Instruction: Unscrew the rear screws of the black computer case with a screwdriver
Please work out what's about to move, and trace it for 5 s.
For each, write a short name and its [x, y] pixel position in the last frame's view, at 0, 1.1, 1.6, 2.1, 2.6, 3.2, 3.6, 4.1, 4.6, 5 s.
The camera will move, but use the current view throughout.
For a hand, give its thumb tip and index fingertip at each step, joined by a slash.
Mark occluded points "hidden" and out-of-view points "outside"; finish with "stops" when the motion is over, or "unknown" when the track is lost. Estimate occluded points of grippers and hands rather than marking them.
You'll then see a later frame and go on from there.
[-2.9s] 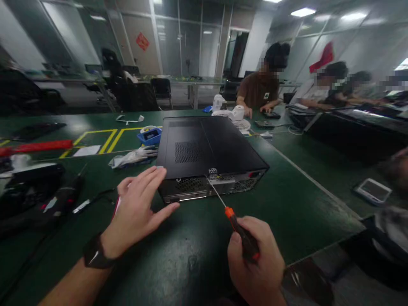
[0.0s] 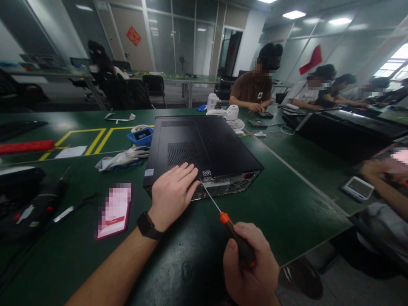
orange and black screwdriver: [228, 223] [234, 213] [228, 223] [226, 226] stops
right hand: [234, 241]/[236, 230] [244, 213]/[241, 210] [235, 232]/[236, 226] [229, 235]/[231, 230] stops

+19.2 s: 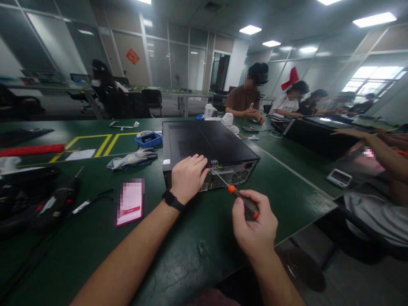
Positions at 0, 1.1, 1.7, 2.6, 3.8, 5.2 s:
orange and black screwdriver: [234, 191] [238, 192] [238, 191] [239, 191] [239, 194] [241, 182]
right hand: [238, 199]/[241, 193] [243, 199]/[243, 192] [244, 198]/[244, 192] [244, 203]/[246, 192] [242, 205]/[246, 193] [246, 183]/[246, 183]

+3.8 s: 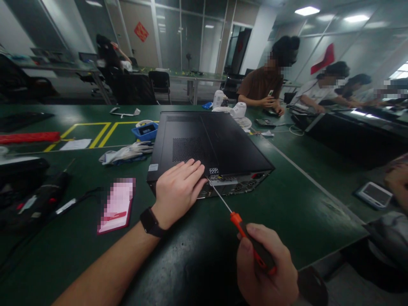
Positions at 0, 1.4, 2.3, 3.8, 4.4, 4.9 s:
left hand: [204, 180]/[207, 167] [205, 181]/[206, 168] [205, 181]/[206, 168] [211, 177]/[213, 183] stops
right hand: [243, 240]/[249, 230] [250, 221]/[250, 222] [246, 235]/[250, 231] [244, 239]/[246, 232] [241, 244]/[246, 237] [238, 245]/[240, 240]

